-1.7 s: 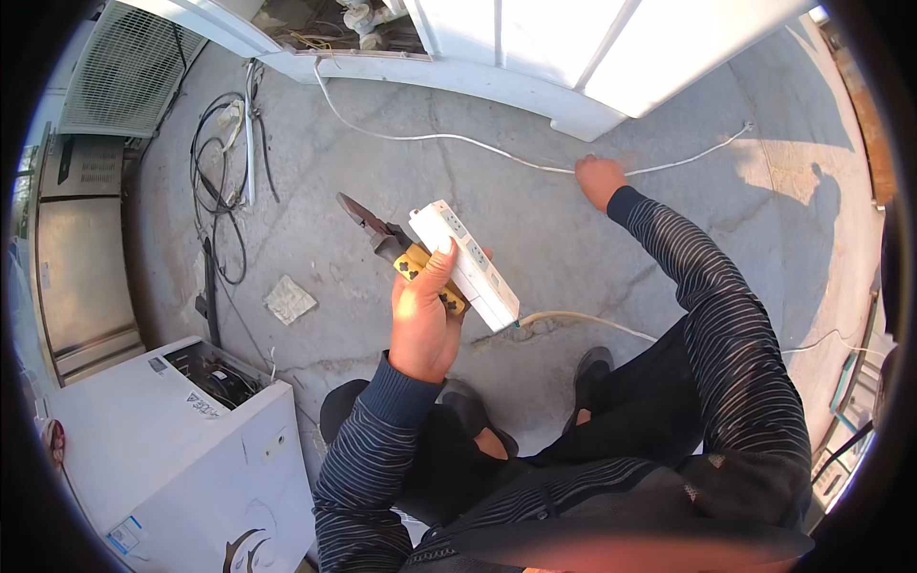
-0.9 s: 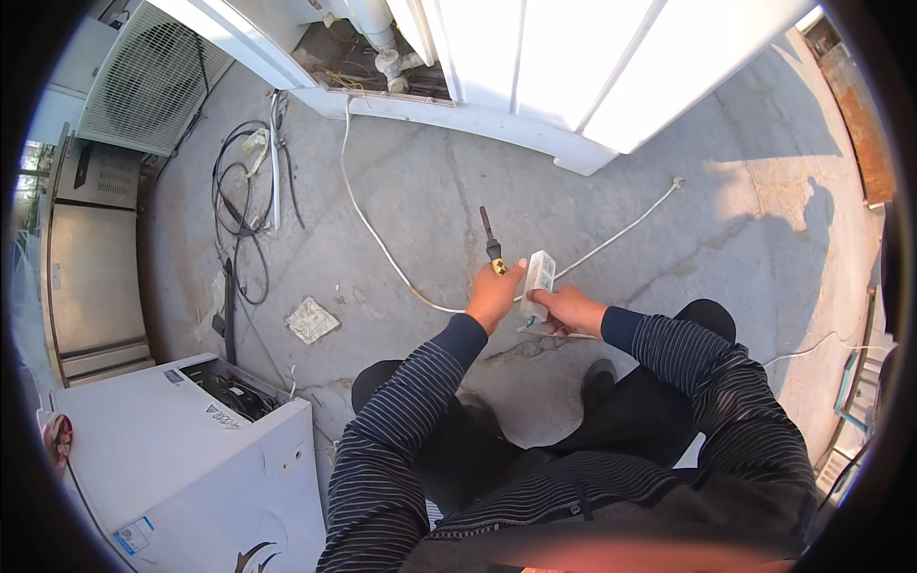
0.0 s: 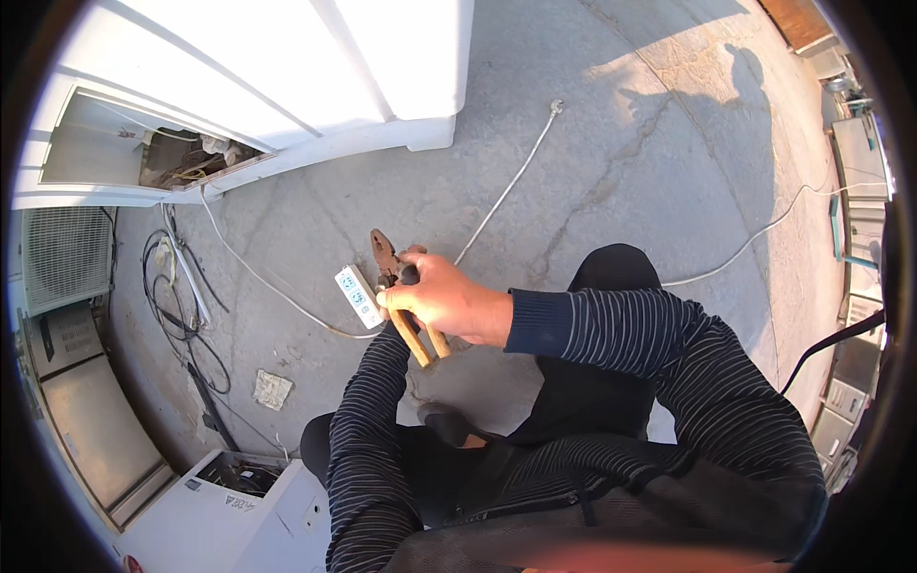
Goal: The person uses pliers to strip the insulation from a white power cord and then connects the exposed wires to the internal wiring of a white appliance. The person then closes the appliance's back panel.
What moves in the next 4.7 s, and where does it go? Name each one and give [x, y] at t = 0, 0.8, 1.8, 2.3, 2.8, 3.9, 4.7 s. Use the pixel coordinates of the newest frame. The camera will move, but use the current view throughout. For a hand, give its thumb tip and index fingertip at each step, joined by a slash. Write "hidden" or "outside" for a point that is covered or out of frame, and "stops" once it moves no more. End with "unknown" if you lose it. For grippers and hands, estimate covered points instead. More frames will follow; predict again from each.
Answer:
yellow-handled pliers: [401, 294] [427, 242] [363, 251] [351, 264] [341, 257] [338, 271] [349, 264]
white power cord with plug: [367, 335] [427, 297] [411, 350] [436, 386] [437, 388] [438, 390] [448, 382]
left hand: [440, 265]/[429, 251] [434, 317]/[423, 318] [222, 282]/[247, 266] [254, 267]/[286, 255] [266, 264]/[290, 256] [261, 270]/[295, 275] [253, 265]/[285, 266]
right hand: [386, 295]/[388, 281] [410, 244]/[412, 244] [360, 268]/[345, 274] [363, 285]/[370, 281] [367, 267]/[364, 245] [360, 281]/[366, 260] [361, 277]/[376, 264]

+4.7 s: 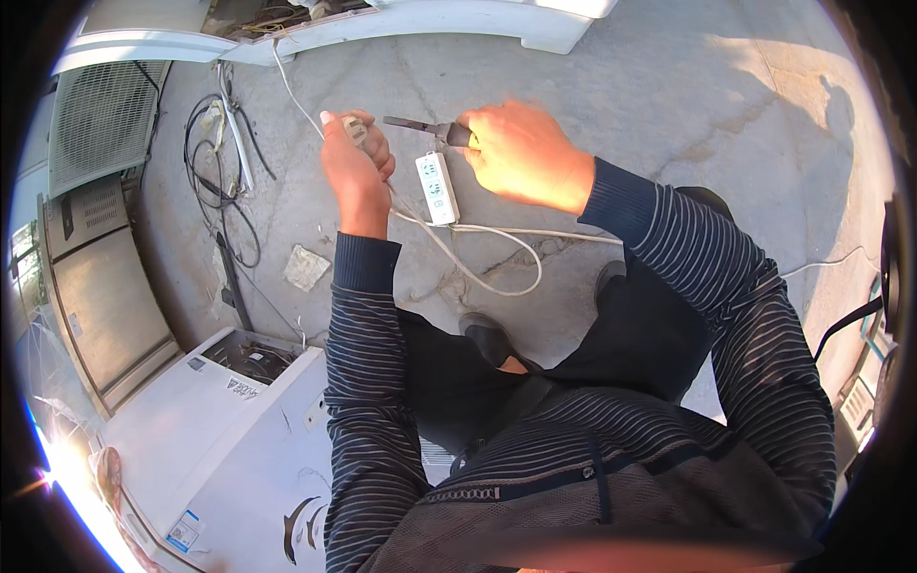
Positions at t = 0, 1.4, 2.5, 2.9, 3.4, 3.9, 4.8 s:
yellow-handled pliers: [450, 133] [460, 141] [458, 162] [451, 159] [454, 145] [456, 151] [451, 156]
left hand: [330, 115]/[370, 122] [382, 109]/[407, 129] [356, 119]/[390, 147] [355, 119]/[389, 142] [337, 124]/[363, 133] [348, 120]/[382, 128] [367, 122]/[401, 144]
right hand: [463, 150]/[480, 141] [474, 163]/[491, 165] [472, 178]/[477, 169] [466, 174]/[474, 160] [456, 169]/[482, 172] [463, 173]/[480, 164] [475, 175]/[475, 159]

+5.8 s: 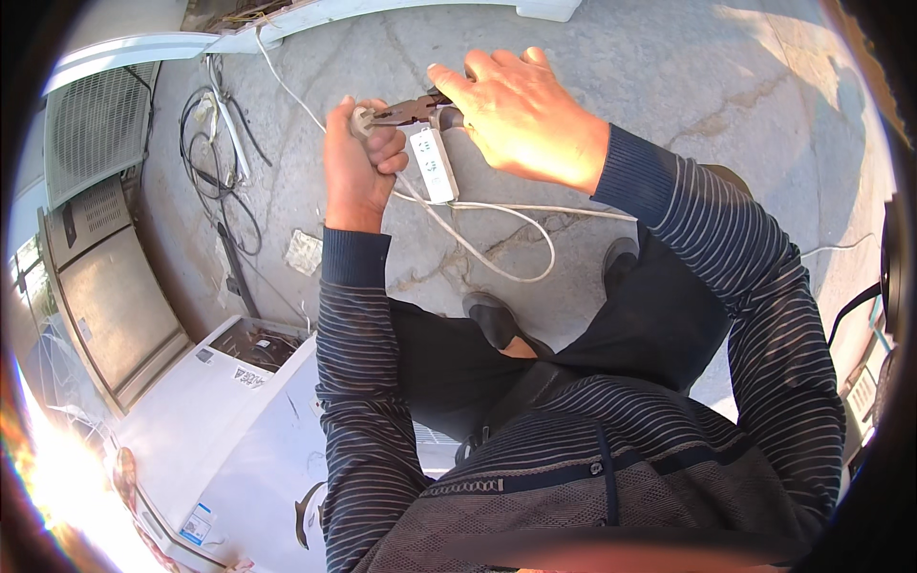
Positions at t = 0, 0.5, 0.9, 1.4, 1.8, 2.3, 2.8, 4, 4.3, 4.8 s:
yellow-handled pliers: [438, 110] [436, 122] [441, 121] [438, 124] [513, 93] [556, 91] stops
white power strip: [433, 165] [433, 165] [433, 165] [433, 165] [433, 165] [433, 165] [433, 165] [411, 108] [409, 105] [413, 112]
white power cord with plug: [530, 279] [526, 285] [527, 287] [526, 289] [532, 274] [522, 290] [523, 288] [580, 223] [571, 227] [562, 232]
left hand: [350, 101]/[381, 107] [355, 104]/[386, 117] [362, 110]/[394, 127] [361, 119]/[387, 131] [332, 114]/[362, 110] [359, 107]/[393, 95] [389, 101]/[408, 101] [401, 109]/[405, 94] [391, 109]/[399, 87] [380, 107]/[401, 89]
right hand: [475, 116]/[449, 77] [465, 123]/[456, 97] [463, 121]/[466, 104] [476, 121]/[460, 104] [528, 107]/[530, 95] [423, 111]/[431, 117] [404, 93]/[406, 106] [441, 93]/[452, 101] [434, 99]/[448, 106] [436, 113]/[445, 122]

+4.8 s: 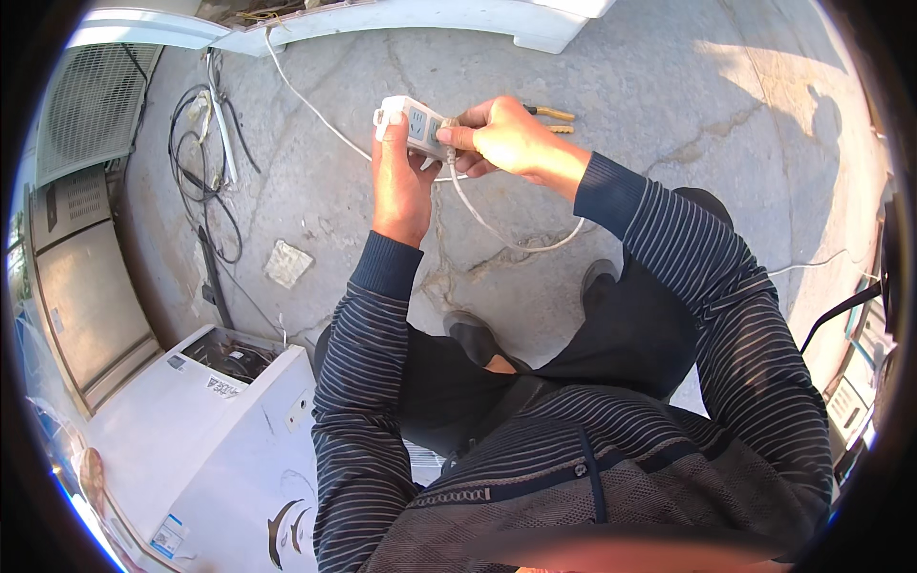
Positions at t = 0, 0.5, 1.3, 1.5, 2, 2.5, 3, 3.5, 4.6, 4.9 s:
white power strip: [417, 127] [434, 126] [426, 101] [440, 90] [411, 107] [394, 109] [391, 113] [391, 111] [417, 113] [419, 107]
white power cord with plug: [550, 248] [551, 249] [523, 248] [514, 240] [502, 247] [501, 253] [498, 256] [498, 250] [514, 246] [517, 244]
left hand: [390, 118]/[407, 104] [439, 120]/[431, 104] [415, 95]/[426, 75] [434, 90]/[449, 65] [421, 133]/[430, 127] [396, 132]/[408, 130] [394, 137]/[407, 133] [392, 134]/[407, 132] [416, 115]/[439, 123] [421, 109]/[438, 116]
right hand: [440, 130]/[445, 140] [452, 137]/[459, 151] [458, 125]/[478, 68] [454, 138]/[481, 83] [409, 121]/[429, 103] [381, 112]/[406, 105] [374, 117]/[400, 109] [375, 115]/[404, 105] [407, 96]/[421, 112] [418, 92]/[430, 109]

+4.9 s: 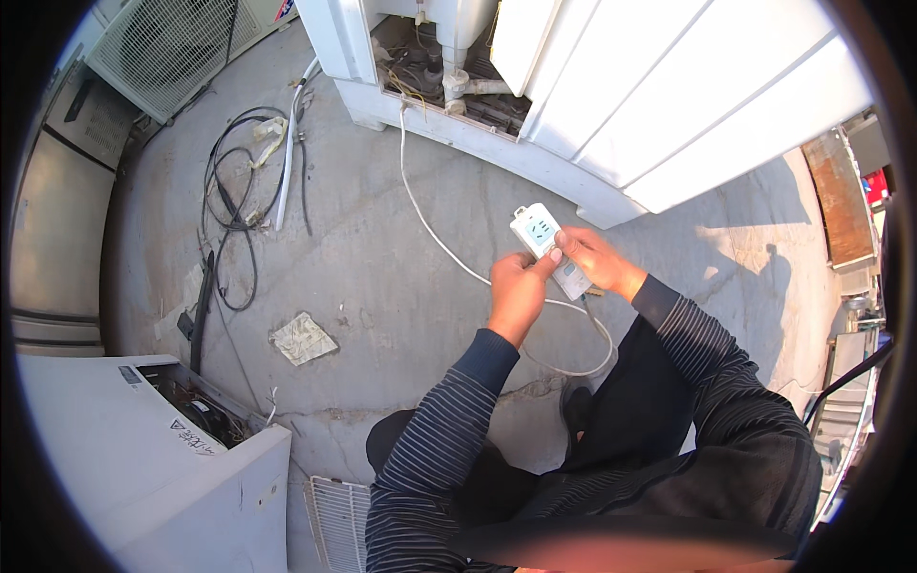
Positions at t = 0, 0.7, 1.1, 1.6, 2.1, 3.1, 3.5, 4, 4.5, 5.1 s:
white power strip: [550, 251] [533, 257] [539, 256] [554, 244] [545, 225] [553, 201] [486, 218] [478, 221] [504, 213] [500, 249]
white power cord with plug: [593, 371] [594, 379] [594, 374] [594, 374] [578, 380] [498, 255] [452, 177] [545, 200] [602, 238] [564, 214]
left hand: [557, 253]/[554, 262] [532, 256]/[531, 269] [543, 251]/[542, 269] [553, 258]/[547, 258] [545, 257]/[553, 251] [448, 268]/[443, 261] [460, 192]/[458, 201] [461, 187]/[456, 194] [482, 181]/[480, 187] [480, 225]/[479, 217]
right hand: [557, 239]/[541, 254] [535, 249]/[525, 250] [544, 238]/[534, 252] [556, 226]/[546, 247] [535, 232]/[536, 231] [538, 210]/[551, 194] [483, 232]/[490, 206] [570, 186]/[568, 196] [543, 246]/[554, 257] [497, 231]/[521, 261]

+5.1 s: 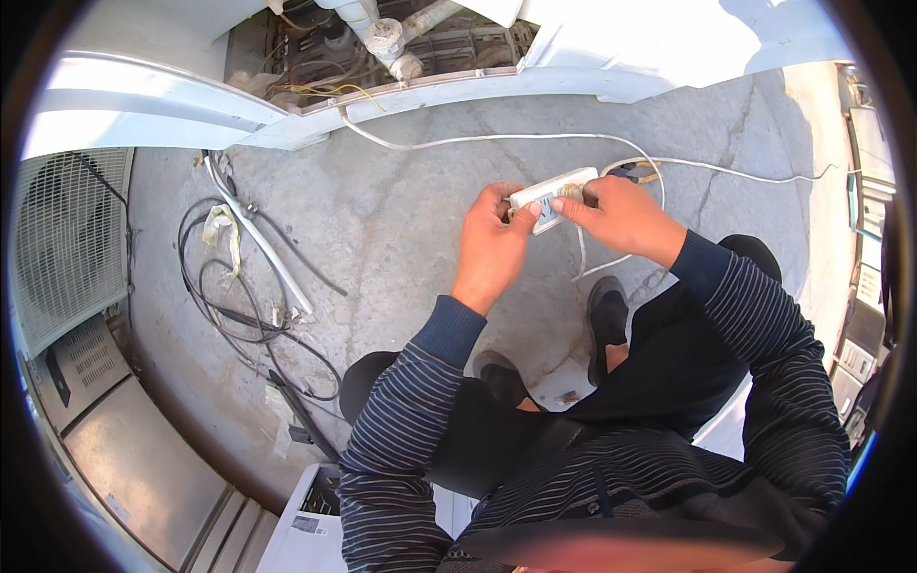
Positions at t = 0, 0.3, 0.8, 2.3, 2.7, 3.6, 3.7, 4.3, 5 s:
white power strip: [553, 199] [561, 192] [544, 207] [491, 218] [491, 218] [491, 218] [491, 218] [491, 218] hidden
white power cord with plug: [616, 139] [606, 136] [609, 145] [638, 133] [622, 138] stops
thin wire bundle with plastic cover: [322, 90] [322, 90] [322, 90] [322, 90] [269, 91] [306, 91] [310, 89] [282, 120] [284, 113]
left hand: [534, 207]/[521, 189] [545, 215]/[530, 188] [532, 246]/[518, 208] [429, 148]/[401, 149] [443, 144]/[433, 135] [279, 129]/[298, 122] [287, 116]/[307, 109] [268, 129]/[275, 131] [276, 127]/[285, 125]
right hand: [559, 206]/[594, 218] [558, 195]/[584, 220] [538, 229]/[564, 233] [472, 166]/[482, 162] [283, 81]/[293, 69] [307, 67]/[306, 89] [311, 79]/[312, 94] [308, 174]/[308, 174] [309, 94]/[306, 88]

